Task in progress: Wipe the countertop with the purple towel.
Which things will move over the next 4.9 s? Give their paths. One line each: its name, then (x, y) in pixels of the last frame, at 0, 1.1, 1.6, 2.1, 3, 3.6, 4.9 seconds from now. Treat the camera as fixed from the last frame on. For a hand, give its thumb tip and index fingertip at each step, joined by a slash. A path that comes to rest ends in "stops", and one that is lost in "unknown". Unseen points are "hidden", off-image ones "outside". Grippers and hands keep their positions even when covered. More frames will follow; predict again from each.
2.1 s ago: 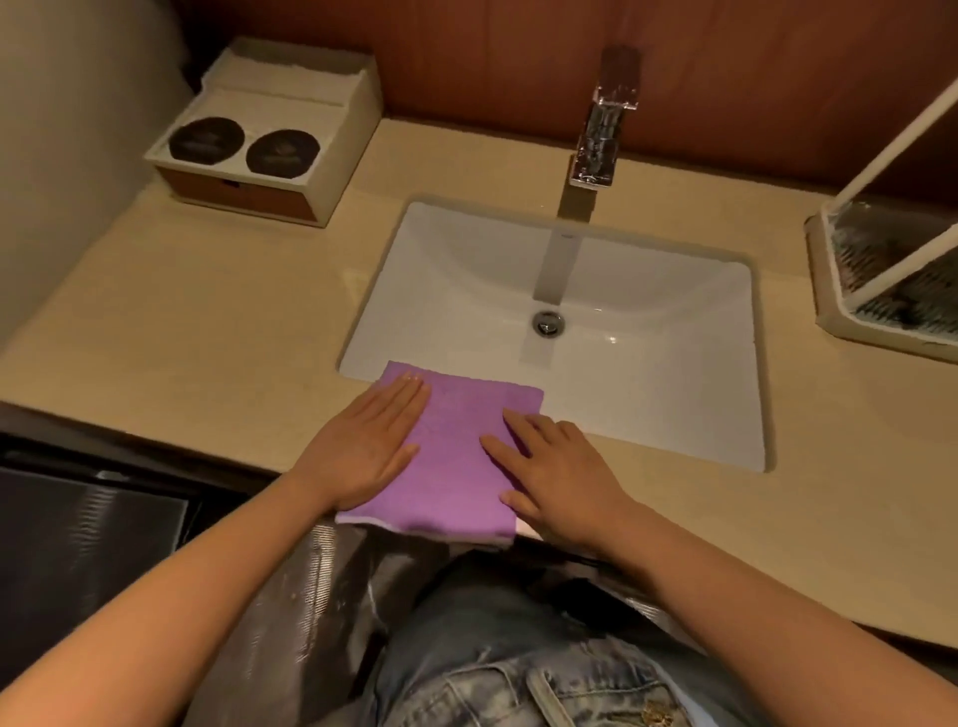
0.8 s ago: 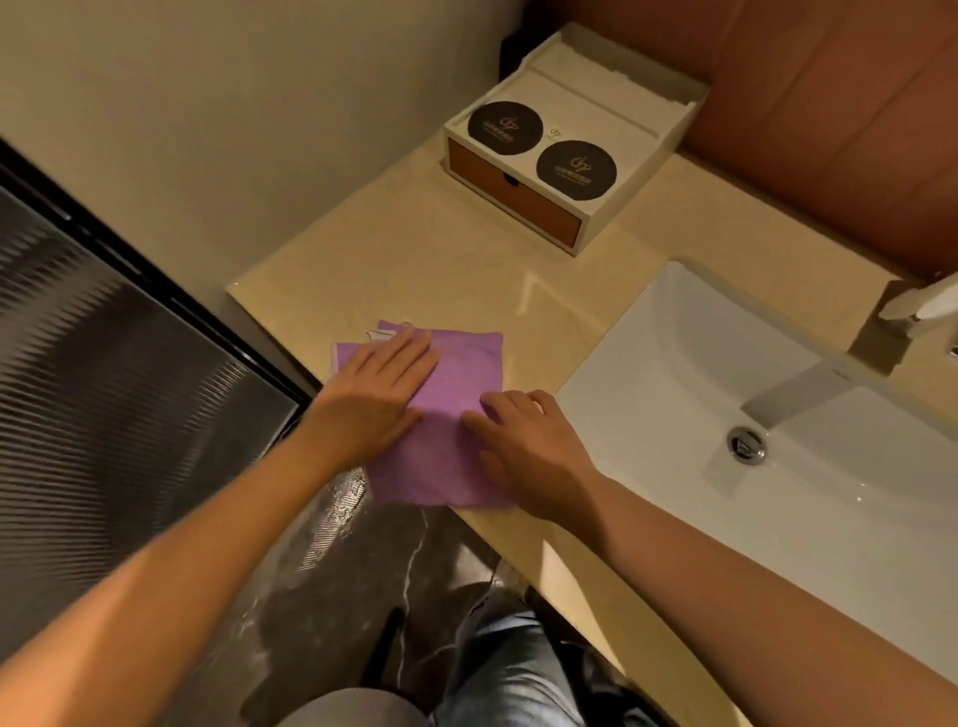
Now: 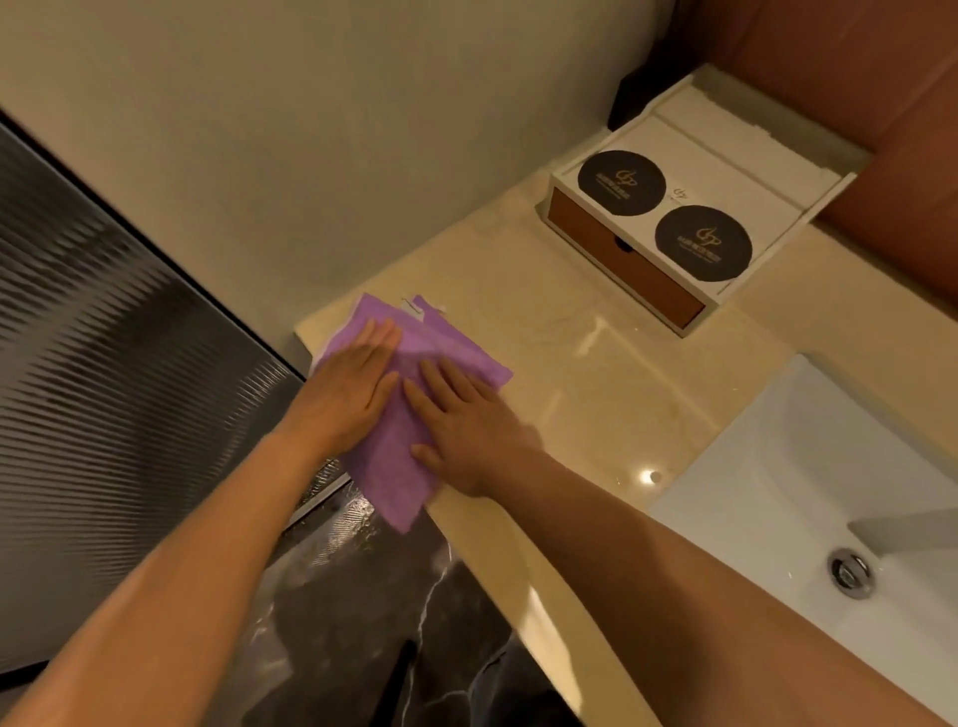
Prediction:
purple towel: (407, 402) (553, 352) (571, 487) (568, 529) (730, 431) (806, 349) (850, 327)
left hand: (399, 372)/(391, 324) (570, 318)/(579, 306) (581, 454)/(605, 407) (583, 488)/(597, 439) (749, 383)/(759, 340) (821, 300)/(831, 274) (881, 298)/(886, 258)
right hand: (409, 440)/(403, 371) (544, 395)/(576, 354) (577, 552)/(599, 491) (648, 545)/(662, 508) (822, 445)/(837, 415) (905, 345)/(920, 314) (897, 308)/(926, 287)

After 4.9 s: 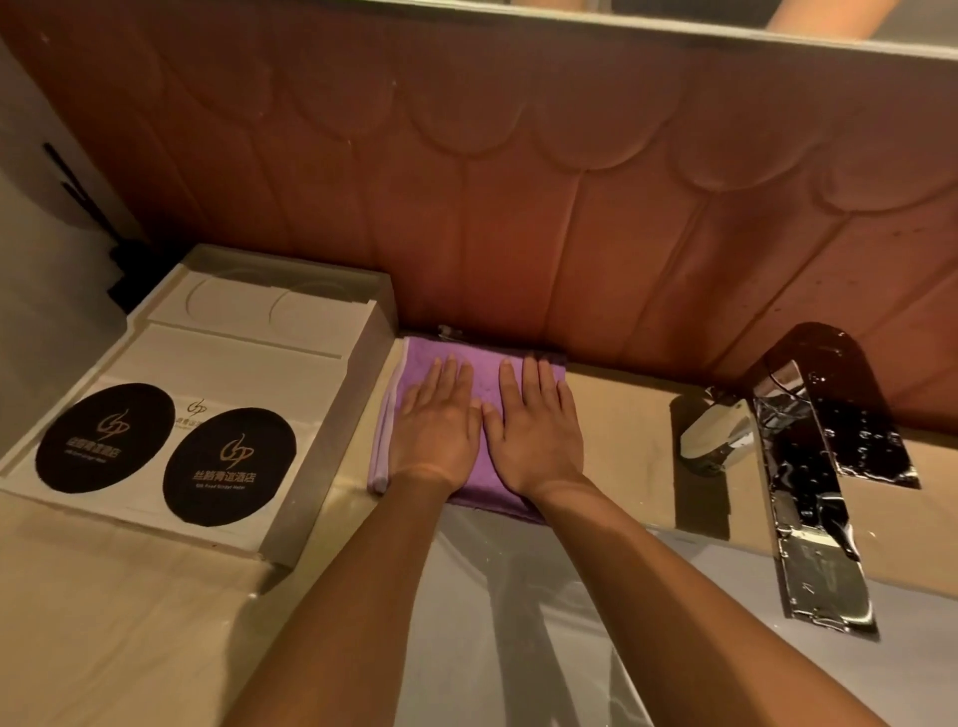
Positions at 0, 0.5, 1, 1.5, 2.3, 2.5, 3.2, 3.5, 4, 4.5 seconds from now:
purple towel: (472, 427) (555, 471) (641, 530) (842, 576) (829, 493) (827, 489) (917, 513) (955, 563) outside outside
left hand: (473, 392)/(461, 348) (558, 447)/(550, 395) (641, 555)/(638, 471) (825, 591)/(780, 529) (868, 473)/(808, 412) (872, 470)/(805, 407) (922, 513)/(872, 498) outside/(931, 498) outside outside
right hand: (488, 397)/(508, 356) (572, 447)/(604, 403) (671, 551)/(686, 511) (884, 588)/(869, 522) (868, 461)/(853, 417) (867, 457)/(842, 423) outside outside outside outside

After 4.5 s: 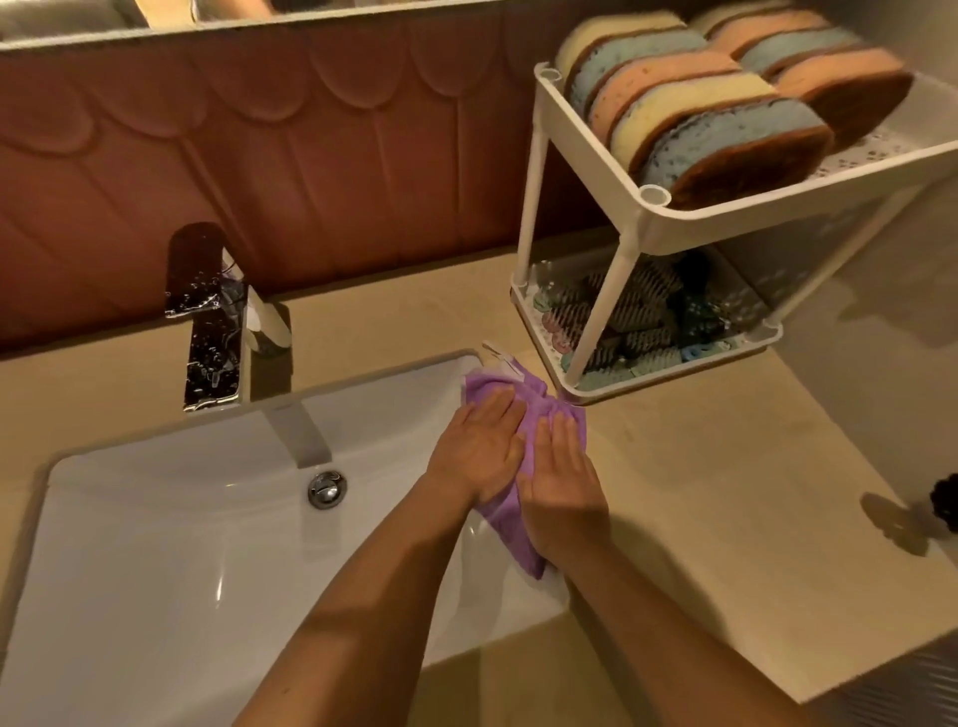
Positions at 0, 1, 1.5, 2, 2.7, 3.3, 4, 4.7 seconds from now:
purple towel: (524, 457) (557, 493) (540, 492) (567, 511) (625, 502) (676, 620) (687, 517) (718, 591)
left hand: (527, 426)/(524, 392) (535, 466)/(500, 457) (506, 463)/(500, 477) (528, 479)/(523, 467) (573, 471)/(544, 441) (652, 631)/(598, 535) (654, 536)/(625, 460) (656, 617)/(637, 533)
right hand: (499, 464)/(542, 461) (572, 533)/(593, 507) (531, 496)/(564, 473) (624, 524)/(647, 472) (696, 485)/(682, 459) (728, 609)/(728, 546) (663, 508)/(663, 459) (689, 584)/(681, 509)

